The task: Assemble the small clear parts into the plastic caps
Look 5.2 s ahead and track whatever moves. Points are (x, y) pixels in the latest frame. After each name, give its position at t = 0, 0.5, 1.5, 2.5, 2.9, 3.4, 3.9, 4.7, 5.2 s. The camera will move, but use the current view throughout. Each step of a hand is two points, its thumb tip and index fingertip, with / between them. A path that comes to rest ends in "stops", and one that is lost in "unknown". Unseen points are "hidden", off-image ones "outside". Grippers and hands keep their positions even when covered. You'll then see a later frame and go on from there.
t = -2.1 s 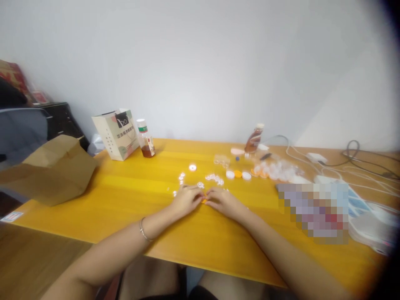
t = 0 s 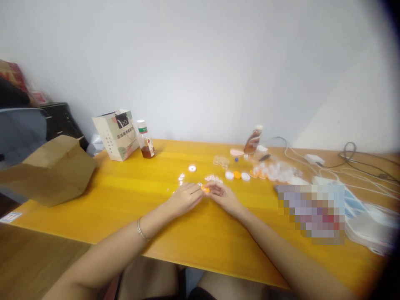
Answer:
right hand: (207, 194)/(206, 188) (206, 195)/(205, 189) (209, 189)/(210, 184) (204, 197)/(206, 190) (203, 197)/(204, 191) (204, 198)/(205, 192) (203, 199)/(205, 193) (213, 191)/(212, 183) (211, 192)/(210, 183)

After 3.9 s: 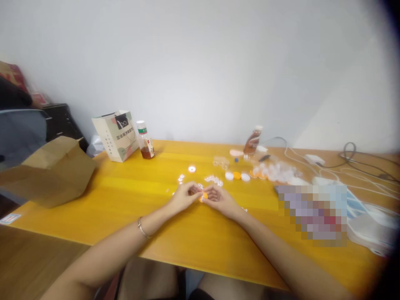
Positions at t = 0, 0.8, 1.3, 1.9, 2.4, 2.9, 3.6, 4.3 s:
orange plastic cap: (205, 196) (209, 188) (209, 189) (210, 186) (211, 187) (209, 190) (207, 192) hidden
white plastic cap: (229, 176) (229, 176) (231, 175) (202, 179) (205, 186) (204, 190) (203, 193) (202, 202)
right hand: (203, 200)/(205, 193) (212, 191)/(212, 183) (211, 193)/(210, 184) (211, 191)/(211, 181) (209, 192)/(210, 183) (207, 196)/(208, 186) (208, 198)/(209, 186) (232, 196)/(235, 190)

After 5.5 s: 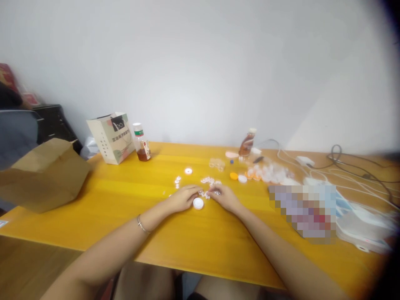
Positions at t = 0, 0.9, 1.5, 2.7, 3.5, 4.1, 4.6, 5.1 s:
small whitish plastic disc: (216, 193) (212, 189) (209, 187) (211, 189) (207, 192) stops
right hand: (208, 192)/(209, 193) (209, 188)/(207, 186) stops

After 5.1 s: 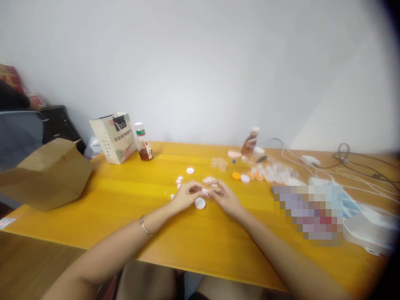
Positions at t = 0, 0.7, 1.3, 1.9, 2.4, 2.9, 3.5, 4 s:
small whitish plastic frame: (204, 192) (206, 193) (201, 194) (196, 196) (197, 195) (196, 192) hidden hidden
left hand: (206, 193)/(205, 191) (204, 194)/(208, 192) (202, 193)/(207, 186) (195, 191)/(202, 182) (199, 195)/(204, 191) (197, 194)/(200, 190) (195, 190)/(201, 188) (195, 188)/(201, 185)

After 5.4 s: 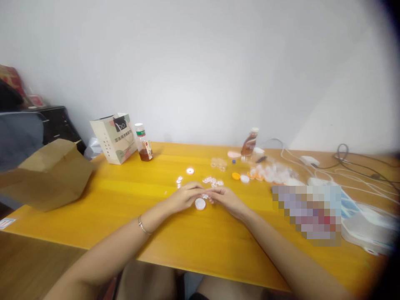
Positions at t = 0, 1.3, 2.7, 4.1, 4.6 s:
left hand: (201, 196)/(210, 193) (204, 191)/(205, 187) (201, 185)/(201, 183) (200, 193)/(202, 190) (199, 193)/(201, 191)
right hand: (208, 194)/(205, 194) (207, 192)/(207, 193) (203, 187)/(205, 188) (197, 205)/(195, 203) (199, 204)/(199, 201)

